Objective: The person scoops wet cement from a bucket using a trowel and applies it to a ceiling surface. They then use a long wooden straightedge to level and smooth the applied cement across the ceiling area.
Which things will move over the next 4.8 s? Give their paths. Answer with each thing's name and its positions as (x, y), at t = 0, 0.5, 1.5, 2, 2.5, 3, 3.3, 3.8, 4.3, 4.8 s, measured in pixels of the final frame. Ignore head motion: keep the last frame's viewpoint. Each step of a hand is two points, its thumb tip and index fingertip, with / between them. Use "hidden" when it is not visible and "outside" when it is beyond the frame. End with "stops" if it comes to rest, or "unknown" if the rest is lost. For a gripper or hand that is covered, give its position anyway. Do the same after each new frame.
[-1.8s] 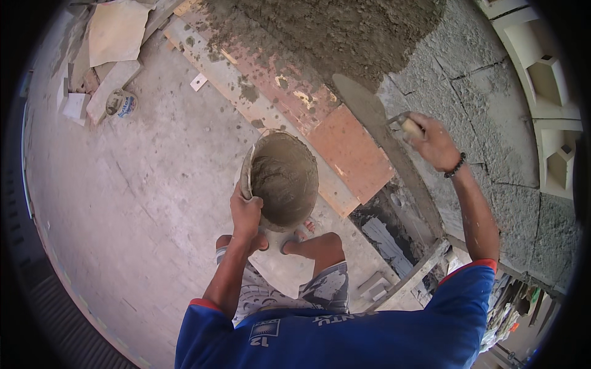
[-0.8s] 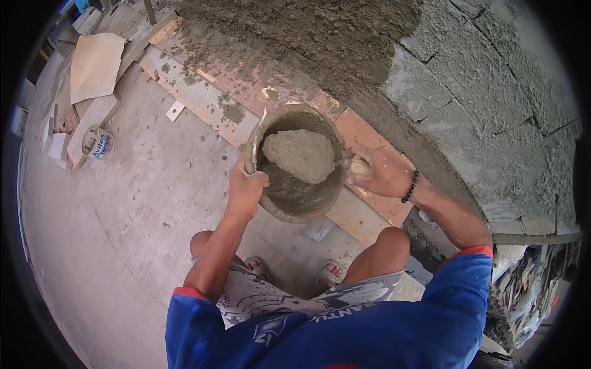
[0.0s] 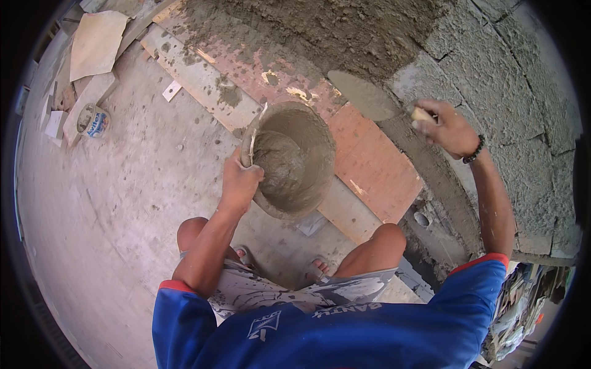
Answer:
white cement bucket: (289, 161) (298, 163) (288, 163) (297, 165) (312, 164) (306, 156) (302, 154) (297, 166) (269, 158) (263, 167)
wooden-handled trowel: (380, 101) (316, 177) (372, 122) (341, 162) (326, 182) (325, 155) (334, 156) (312, 174) (296, 170) (291, 179)
left hand: (260, 172)/(262, 143) (276, 171)/(280, 139) (255, 180)/(254, 150) (271, 177)/(274, 143) (292, 173)/(294, 142) (276, 166)/(279, 137) (271, 167)/(273, 137) (262, 181)/(265, 153) (233, 182)/(232, 155) (228, 189)/(227, 163)
right hand: (414, 123)/(413, 111) (338, 187)/(335, 177) (405, 136)/(402, 130) (382, 168)/(377, 157) (344, 192)/(342, 180) (351, 175)/(353, 162) (367, 179)/(370, 164) (333, 196)/(334, 184) (338, 184)/(337, 172) (341, 175)/(334, 160)

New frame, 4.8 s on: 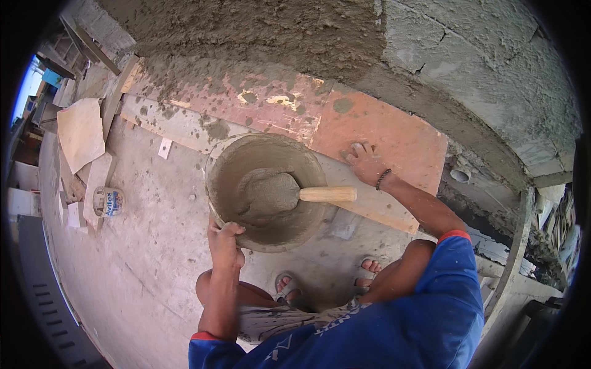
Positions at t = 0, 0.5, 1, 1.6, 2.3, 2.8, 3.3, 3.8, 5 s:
white cement bucket: (266, 192) (268, 201) (276, 193) (288, 189) (289, 195) (287, 203) (285, 203) (283, 187) hidden
wooden-handled trowel: (300, 194) (300, 204) (299, 190) (316, 166) (410, 62) (309, 166) (314, 201) (326, 157) (327, 282)
left hand: (238, 227)/(230, 202) (243, 236)/(236, 209) (259, 219)/(249, 192) (264, 218)/(254, 188) (266, 221)/(257, 193) (279, 221)/(264, 190) (270, 224)/(255, 192) (257, 223)/(247, 193) unknown
right hand: (357, 165)/(344, 153) (356, 165)/(348, 150) (335, 203)/(332, 182) (373, 187)/(373, 158) (449, 90)/(448, 84) (338, 178)/(333, 166) (335, 211)/(332, 196) (385, 177)/(385, 145) (398, 361)/(412, 215)

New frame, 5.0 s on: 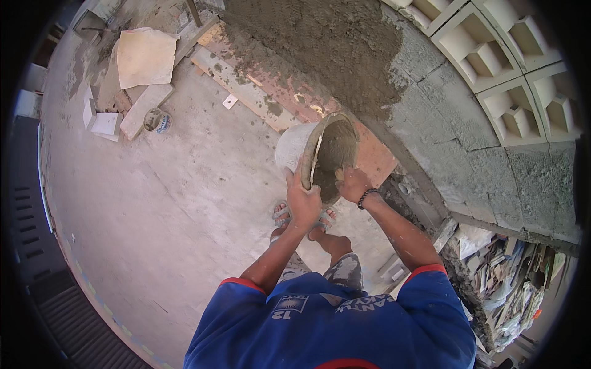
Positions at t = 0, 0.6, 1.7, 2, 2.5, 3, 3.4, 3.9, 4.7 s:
white cement bucket: (319, 157) (307, 145) (241, 95) (242, 73) (209, 109) (216, 120) (214, 84) (191, 78) (185, 87)
wooden-handled trowel: (334, 172) (343, 143) (257, 117) (264, 86) (238, 71) (299, 48) (247, 92) (204, 93) (205, 84)
left hand: (310, 185)/(302, 163) (285, 165)/(281, 137) (213, 126)/(209, 100) (215, 100)/(212, 81) (194, 130)/(189, 120) (203, 138)/(200, 129) (201, 108)/(198, 96) (169, 98)/(172, 82) (170, 108)/(169, 88)
right hand: (340, 184)/(346, 169) (359, 157)/(353, 139) (278, 134)/(282, 118) (289, 97)/(290, 84) (268, 64)/(267, 58) (312, 56)/(317, 58) (247, 106)/(250, 99) (223, 99)/(217, 93) (219, 93)/(219, 85)

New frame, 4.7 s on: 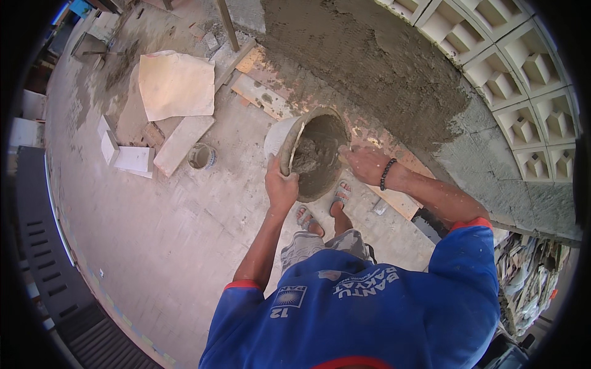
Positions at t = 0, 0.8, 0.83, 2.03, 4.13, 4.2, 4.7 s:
white cement bucket: (308, 153) (308, 129) (309, 126) (309, 153) (302, 159) (299, 162) (282, 163)
wooden-handled trowel: (332, 152) (315, 144) (316, 142) (390, 94) (317, 161) (317, 168) (304, 171)
left hand: (292, 174)/(284, 151) (286, 157)/(275, 130) (287, 155)/(275, 129) (297, 176)/(288, 163) (284, 187)/(270, 166) (282, 187)/(268, 166) (266, 193)/(252, 174)
right hand: (355, 166)/(349, 155) (334, 160)/(333, 145) (337, 158)/(335, 143) (408, 102)/(408, 95) (343, 179)/(336, 168) (346, 190)/(339, 180) (330, 187)/(329, 181)

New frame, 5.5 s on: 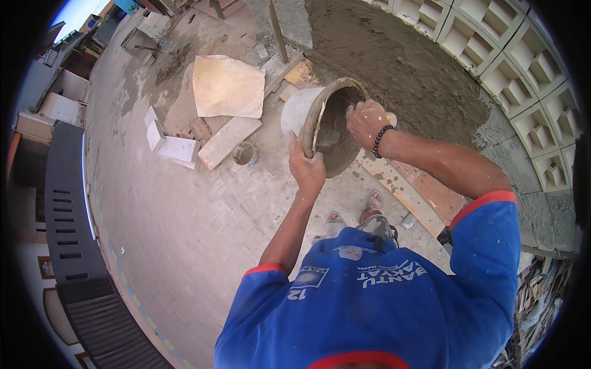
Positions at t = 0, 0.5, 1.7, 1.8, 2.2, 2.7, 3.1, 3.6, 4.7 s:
white cement bucket: (325, 125) (343, 127) (320, 161) (316, 171) (318, 184) (327, 144) (310, 121) (298, 115) (312, 113)
wooden-handled trowel: (351, 118) (356, 156) (363, 131) (362, 131) (409, 70) (356, 150) (304, 131) (304, 109) (324, 126)
left hand: (316, 155)/(298, 131) (329, 153)/(319, 124) (311, 181)/(301, 171) (308, 191)/(298, 181) (312, 201)/(304, 194) (319, 168)/(309, 158) (295, 153)/(286, 138) (271, 139)/(265, 116) (287, 134)/(282, 114)
right hand: (362, 131)/(364, 119) (362, 160)/(361, 149) (394, 135)/(390, 123) (391, 134)/(386, 123) (415, 80)/(419, 76) (367, 158)/(363, 159) (306, 146)/(309, 142) (338, 122)/(331, 114) (346, 141)/(346, 138)

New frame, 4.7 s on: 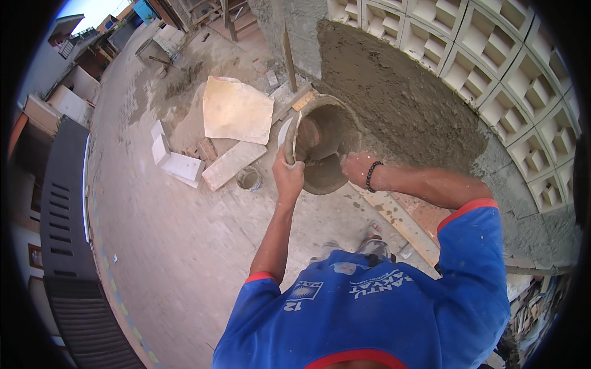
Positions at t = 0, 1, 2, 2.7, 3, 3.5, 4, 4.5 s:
white cement bucket: (322, 144) (317, 145) (332, 144) (337, 141) (325, 140) (294, 198) (281, 264) (241, 250)
wooden-handled trowel: (332, 157) (337, 122) (343, 151) (348, 164) (330, 166) (366, 137) (377, 76) (386, 132)
left hand: (298, 163)/(294, 144) (309, 176)/(289, 156) (313, 178)/(299, 152) (316, 169)/(306, 141) (305, 160)/(297, 143) (283, 215)/(273, 207) (275, 275)/(263, 274) (242, 265)/(234, 267)
right hand: (352, 171)/(352, 168) (357, 151)/(355, 134) (365, 172)/(363, 167) (357, 165)/(357, 161) (352, 174)/(353, 170) (389, 145)/(388, 129) (393, 78)/(395, 79) (391, 134)/(392, 131)

